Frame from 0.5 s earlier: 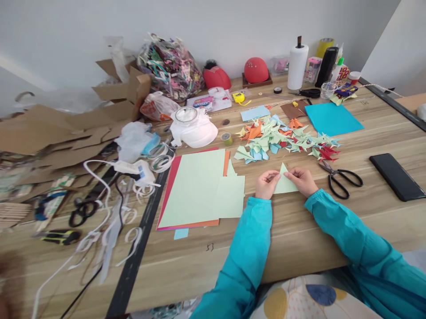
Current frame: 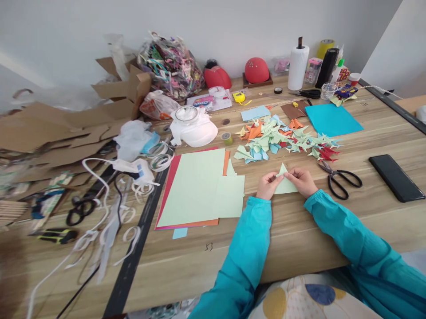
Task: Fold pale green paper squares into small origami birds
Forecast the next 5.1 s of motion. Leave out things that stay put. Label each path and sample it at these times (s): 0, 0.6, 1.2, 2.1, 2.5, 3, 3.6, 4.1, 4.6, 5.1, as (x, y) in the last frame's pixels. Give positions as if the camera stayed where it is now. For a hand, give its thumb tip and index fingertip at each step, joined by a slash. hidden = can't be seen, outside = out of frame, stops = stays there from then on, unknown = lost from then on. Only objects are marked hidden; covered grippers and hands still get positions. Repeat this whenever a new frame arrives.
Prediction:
pale green folded origami paper: (285, 182) (286, 185) (286, 191) (290, 191) (288, 198) (287, 196) (289, 192) (289, 191) (283, 175) (284, 176)
left hand: (283, 176)/(282, 176) (286, 178)/(283, 182) (289, 186)/(286, 186) (287, 185)/(287, 187) (288, 189)/(287, 191) (287, 187)/(283, 191) (286, 183)/(285, 186) (287, 185)/(287, 186) (275, 172)/(278, 173) (277, 173)/(277, 170)
right hand: (285, 174)/(288, 179) (284, 178)/(289, 185) (286, 180)/(289, 186) (288, 182)/(294, 186) (286, 183)/(288, 192) (289, 173)/(285, 189) (286, 177)/(285, 188) (287, 180)/(289, 188) (300, 164)/(285, 174) (285, 178)/(283, 173)

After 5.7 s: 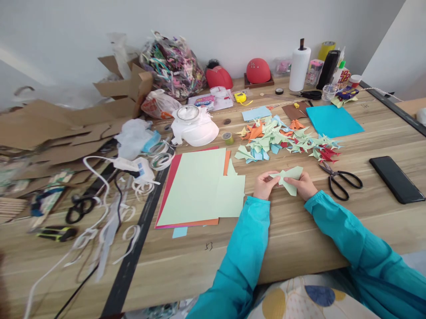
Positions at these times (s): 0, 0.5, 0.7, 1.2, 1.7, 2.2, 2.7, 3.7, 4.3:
left hand: (281, 177)/(279, 173) (288, 185)/(284, 175) (286, 181)/(283, 176) (283, 178)/(281, 176) (283, 177)/(282, 176) (283, 178)/(281, 177) (284, 177)/(284, 175) (284, 178)/(284, 178) (275, 172)/(277, 181)
right hand: (285, 179)/(284, 173) (287, 180)/(287, 180) (297, 169)/(285, 179) (284, 179)/(284, 183) (284, 179)/(283, 183) (283, 179)/(285, 183) (285, 178)/(286, 183) (285, 179)/(285, 180) (285, 178)/(285, 179)

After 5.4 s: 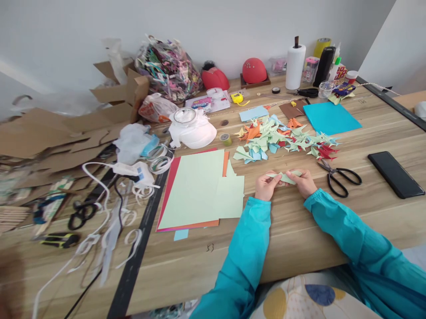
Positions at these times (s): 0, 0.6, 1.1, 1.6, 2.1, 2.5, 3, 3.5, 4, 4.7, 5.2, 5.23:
pale green folded origami paper: (286, 177) (287, 177) (287, 173) (283, 170) (289, 173) (290, 174) (290, 181) (289, 192) (291, 195) (292, 197) (289, 195) (289, 195)
left hand: (282, 176)/(281, 180) (282, 175)/(280, 179) (279, 173)/(278, 177) (274, 171)/(274, 173) (281, 174)/(281, 179) (284, 177)/(283, 183) (281, 177)/(278, 178) (283, 181)/(281, 184) (285, 183)/(282, 187) (285, 185)/(283, 189) (284, 181)/(282, 182) (284, 180)/(282, 181)
right hand: (287, 174)/(286, 182) (292, 168)/(284, 179) (281, 178)/(282, 183) (282, 177)/(290, 182) (283, 177)/(285, 178) (286, 177)/(288, 181) (296, 166)/(289, 177) (282, 185)/(287, 190) (283, 186)/(286, 193) (282, 189)/(285, 195) (283, 185)/(293, 191) (283, 186)/(293, 191)

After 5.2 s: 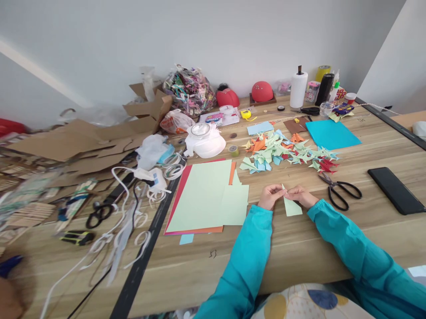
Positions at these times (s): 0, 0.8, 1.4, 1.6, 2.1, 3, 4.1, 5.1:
pale green folded origami paper: (291, 205) (288, 205) (289, 197) (289, 197) (296, 182) (284, 185) (291, 185) (292, 184)
left hand: (286, 190)/(285, 192) (280, 183)/(283, 192) (287, 190)/(283, 197) (287, 190)/(283, 196) (289, 193)/(287, 200) (278, 184)/(270, 179) (286, 191)/(284, 187) (287, 190)/(285, 186)
right hand: (284, 195)/(294, 202) (282, 199)/(290, 205) (285, 187)/(287, 197) (285, 187)/(287, 197) (298, 174)/(293, 183) (287, 189)/(285, 175) (286, 192)/(287, 190) (288, 188)/(289, 189)

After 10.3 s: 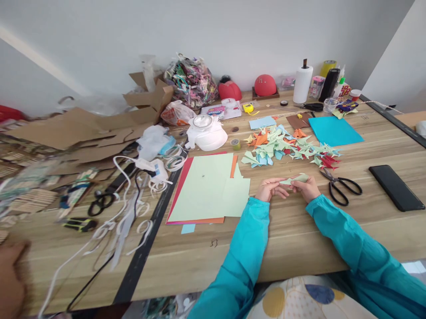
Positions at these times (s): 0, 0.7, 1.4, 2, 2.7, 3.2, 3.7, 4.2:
pale green folded origami paper: (295, 179) (293, 181) (293, 178) (288, 177) (290, 188) (292, 192) (294, 193) (295, 191)
left hand: (282, 184)/(287, 179) (287, 184)/(286, 183) (287, 181)/(289, 183) (282, 178)/(282, 183) (288, 187)/(284, 191) (289, 187)/(286, 190) (290, 186)/(288, 190) (286, 186)/(286, 183)
right hand: (291, 182)/(290, 181) (289, 184)/(288, 181) (288, 186)/(288, 184) (298, 177)/(294, 165) (287, 195)/(285, 188) (288, 195)/(288, 190) (287, 194)/(290, 192) (290, 192)/(291, 192)

